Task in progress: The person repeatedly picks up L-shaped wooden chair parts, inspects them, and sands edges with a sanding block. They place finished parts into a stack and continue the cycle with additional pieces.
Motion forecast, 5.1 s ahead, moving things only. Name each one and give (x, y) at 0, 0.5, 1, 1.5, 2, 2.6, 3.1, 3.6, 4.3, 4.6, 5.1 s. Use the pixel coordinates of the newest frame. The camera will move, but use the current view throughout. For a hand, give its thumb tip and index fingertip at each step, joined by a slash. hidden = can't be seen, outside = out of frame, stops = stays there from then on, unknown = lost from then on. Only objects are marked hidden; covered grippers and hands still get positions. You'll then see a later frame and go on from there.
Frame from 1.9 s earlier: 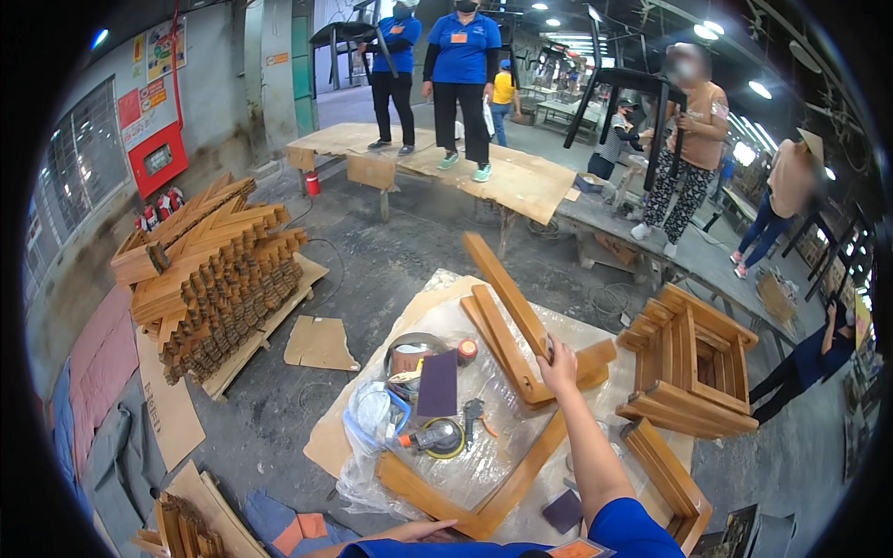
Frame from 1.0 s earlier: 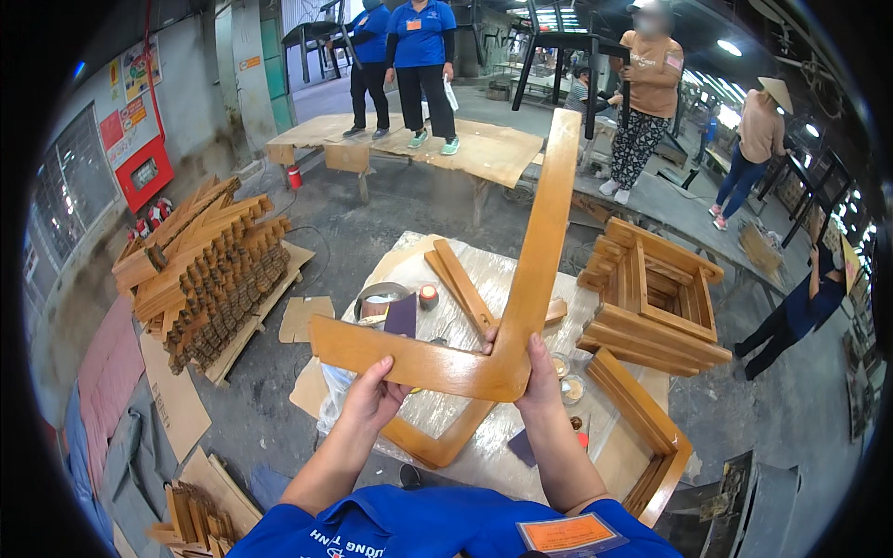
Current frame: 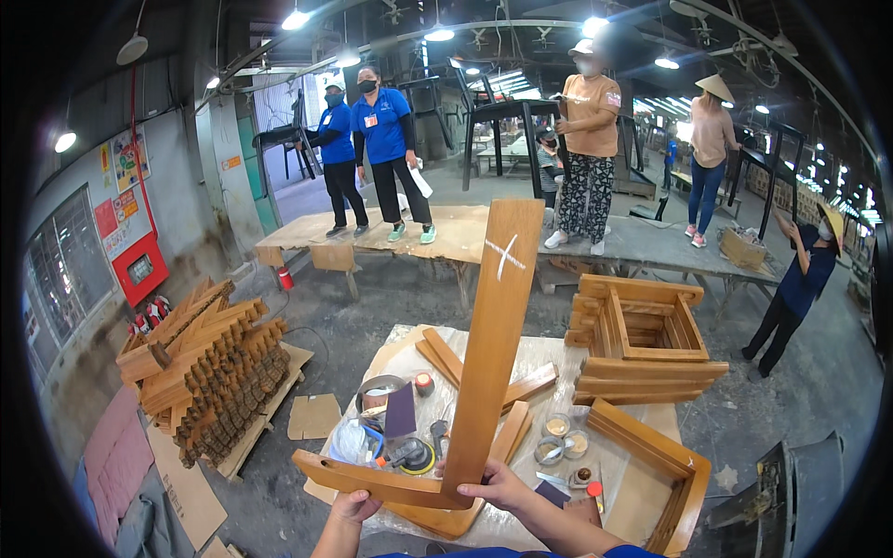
L-shaped wooden part with chalk X: (472, 432) (511, 414) (735, 425) (676, 444) stops
L-shaped varnished wooden part: (449, 359) (449, 359) (449, 359) (449, 359) (449, 359) (449, 359) (467, 381) (460, 355) (507, 364) (503, 383) (500, 402)
left hand: (366, 494)/(372, 468) (406, 487)/(412, 456) (481, 500)/(482, 462) (430, 491)/(432, 469) (414, 513)/(413, 495) (409, 503)/(410, 487) (381, 498)/(383, 485) (393, 496)/(397, 483) (381, 418)/(393, 395) (383, 443)/(383, 413) (396, 484)/(388, 450)
right hand: (458, 491)/(446, 465) (496, 457)/(524, 415) (716, 426)/(749, 400) (698, 472)/(696, 442) (690, 465)/(691, 437) (534, 437)/(531, 421) (477, 412)/(488, 393) (472, 372)/(475, 352) (540, 354)/(492, 352) (525, 365)/(504, 364) (506, 405)/(513, 370)

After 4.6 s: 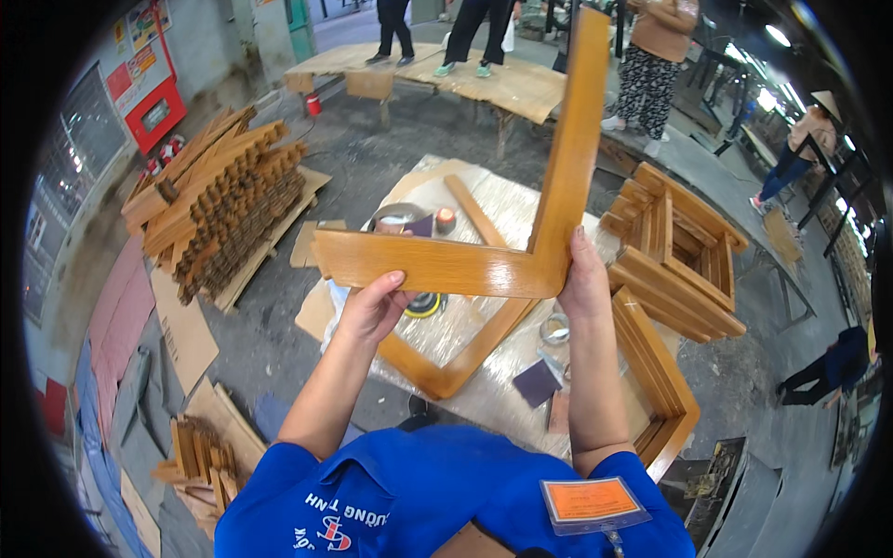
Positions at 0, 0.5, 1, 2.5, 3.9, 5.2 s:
L-shaped varnished wooden part: (554, 237) (550, 257) (574, 260) (380, 279) (432, 253) (467, 364)
left hand: (396, 276)/(402, 241) (400, 330)/(402, 286) (392, 337)/(396, 289) (371, 280)/(365, 225) (361, 220)/(427, 187) (428, 408)/(452, 363)
right hand: (579, 226)/(553, 218) (547, 264)/(561, 228) (556, 274)/(591, 230) (449, 360)/(452, 302) (419, 294)/(415, 244) (481, 287)/(491, 274)

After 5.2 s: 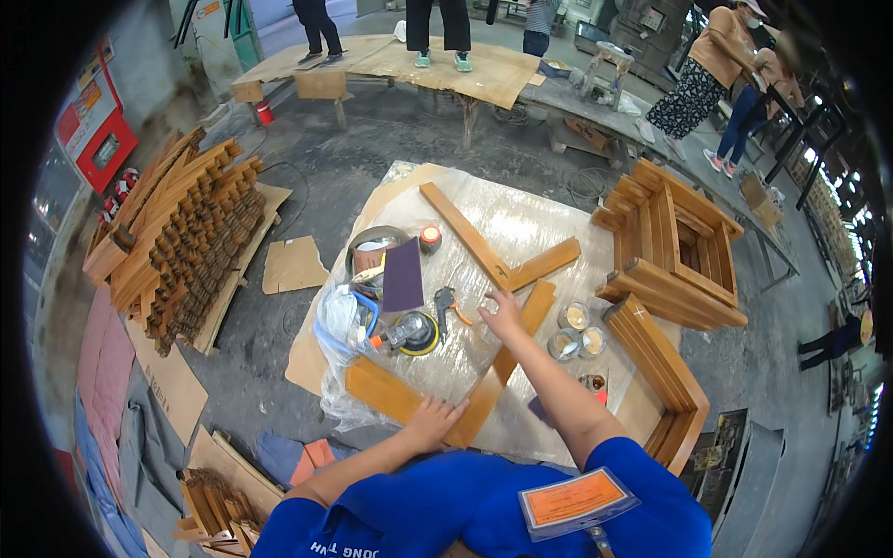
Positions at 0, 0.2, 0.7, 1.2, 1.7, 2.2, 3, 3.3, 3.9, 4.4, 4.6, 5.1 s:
L-shaped varnished wooden part: (481, 400) (472, 370) (597, 349) stops
L-shaped varnished wooden part: (488, 261) (488, 261) (486, 252) (466, 235) (420, 387) (447, 445) (439, 449) (424, 448) (474, 441) (484, 453) (475, 451) (471, 453)
small metal scraper blade: hidden hidden hidden hidden hidden hidden hidden (552, 360) (508, 339) (484, 337) (474, 362) (483, 352)
left hand: (447, 447)/(464, 400) (448, 447)/(468, 399) (455, 430)/(473, 400) (448, 372)/(445, 335) (371, 373)/(383, 308) (388, 430)/(390, 361) (397, 419)/(411, 380) (378, 421)/(395, 372) (446, 436)/(414, 344) (451, 453)/(422, 358) (445, 450)/(412, 357) (433, 454)/(403, 360)
right hand: (480, 310)/(489, 294) (474, 300)/(483, 283) (495, 278)/(506, 261) (482, 269)/(489, 229) (518, 406)/(536, 311) (535, 441)/(543, 376) (552, 372)/(553, 372) (558, 374)/(557, 372) (562, 375)/(562, 364) (536, 391)/(542, 382) (529, 397)/(536, 388) (527, 400)/(535, 391)

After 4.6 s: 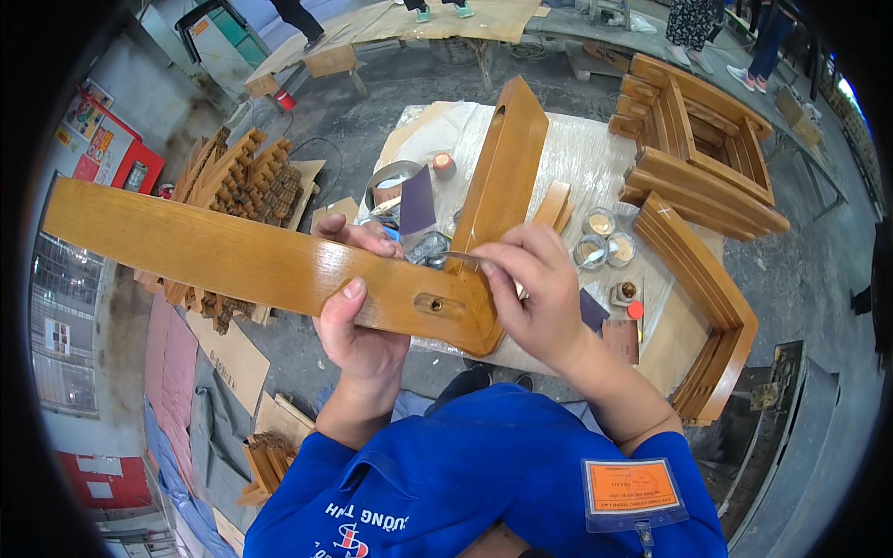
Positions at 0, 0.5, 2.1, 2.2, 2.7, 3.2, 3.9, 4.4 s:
L-shaped varnished wooden part: (391, 293) (387, 294) (412, 301) (412, 294) (449, 212) (552, 222) (506, 301) hidden
stack of L-shaped wooden parts: (561, 215) (561, 215) (561, 215) (561, 215) (561, 215) (561, 215) (477, 315) (516, 304)
small metal scraper blade: (466, 257) (472, 244) (568, 271) (568, 271) (568, 271) (568, 271) (568, 271) hidden
left hand: (355, 286)/(342, 213) (343, 289)/(330, 214) (395, 285)/(399, 236) (395, 285)/(396, 233) (394, 214)/(431, 172) (446, 312)/(448, 251) (418, 325)/(404, 301) (425, 331)/(455, 342)
right hand: (489, 263)/(488, 249) (484, 265)/(483, 249) (438, 267)/(439, 225) (460, 228)/(469, 193) (478, 282)/(488, 223) (551, 244)/(532, 227) (532, 297)/(535, 307) (580, 168)/(584, 181)

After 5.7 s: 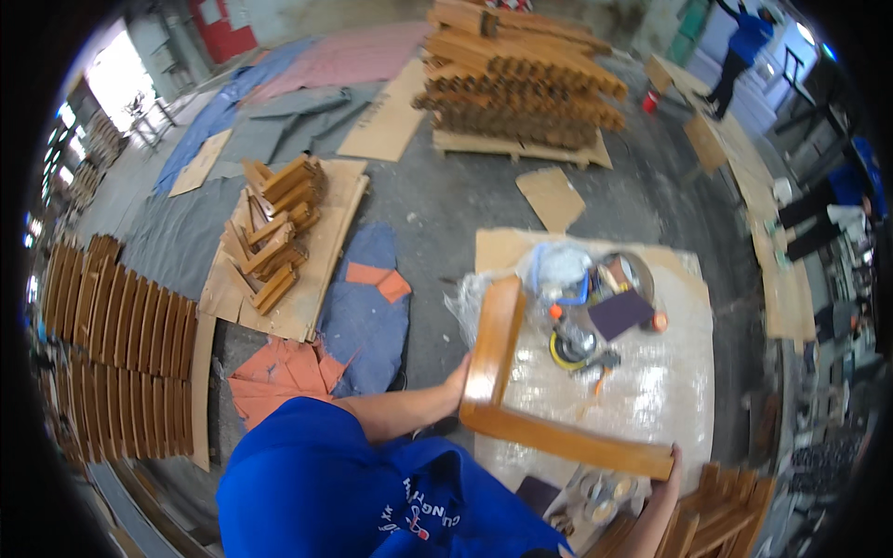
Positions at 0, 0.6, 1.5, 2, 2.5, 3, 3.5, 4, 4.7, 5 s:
stack of L-shaped wooden parts: (523, 428) (455, 404) (212, 299) (269, 168) (311, 96) (328, 52) (354, 22) (368, 10) outside (472, 1)
left hand: (476, 346)/(499, 356) (390, 313)/(419, 321) (193, 301)/(208, 286) (229, 196)/(247, 188) (256, 130)/(273, 131) (291, 72)/(305, 75) (316, 38)/(328, 42) (335, 26)/(345, 30) outside outside
right hand: (677, 446)/(663, 444) (664, 416)/(636, 409) (359, 142)/(362, 140) (408, 73)/(393, 88) (451, 42)/(444, 59) (436, 14)/(431, 28) (439, 7)/(435, 16) outside/(431, 7) outside (531, 4)/(530, 10)

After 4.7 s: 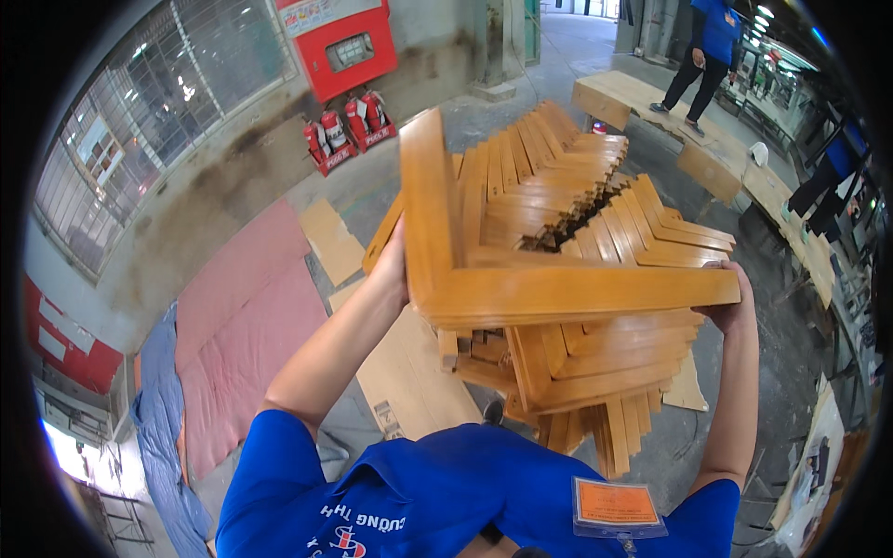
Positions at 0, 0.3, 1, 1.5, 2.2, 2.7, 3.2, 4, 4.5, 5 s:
stack of L-shaped wooden parts: (502, 290) (526, 236) (512, 245) (528, 270) (514, 266) (516, 265) (506, 231) (508, 242) (509, 255) (512, 253)
small bundle of slotted L-shaped wooden parts: (511, 288) (511, 288) (511, 288) (511, 288) (511, 288) (511, 288) (511, 288) (481, 306) (490, 309) (495, 312)
left hand: (406, 212)/(442, 220) (459, 160)/(488, 177) (460, 174)/(482, 194) (445, 230)/(430, 230) (446, 248)/(433, 238) (438, 225)/(426, 215) (454, 233)/(500, 209) (401, 268)/(439, 262) (421, 269)/(444, 246) (430, 256)/(454, 230)
right hand: (725, 264)/(708, 269) (699, 228)/(683, 230) (675, 248)/(663, 256) (683, 259)/(665, 261) (673, 260)/(658, 262) (698, 274)/(685, 270) (518, 279)/(531, 268) (488, 308)/(502, 305) (500, 296)/(518, 308) (493, 297)/(524, 312)

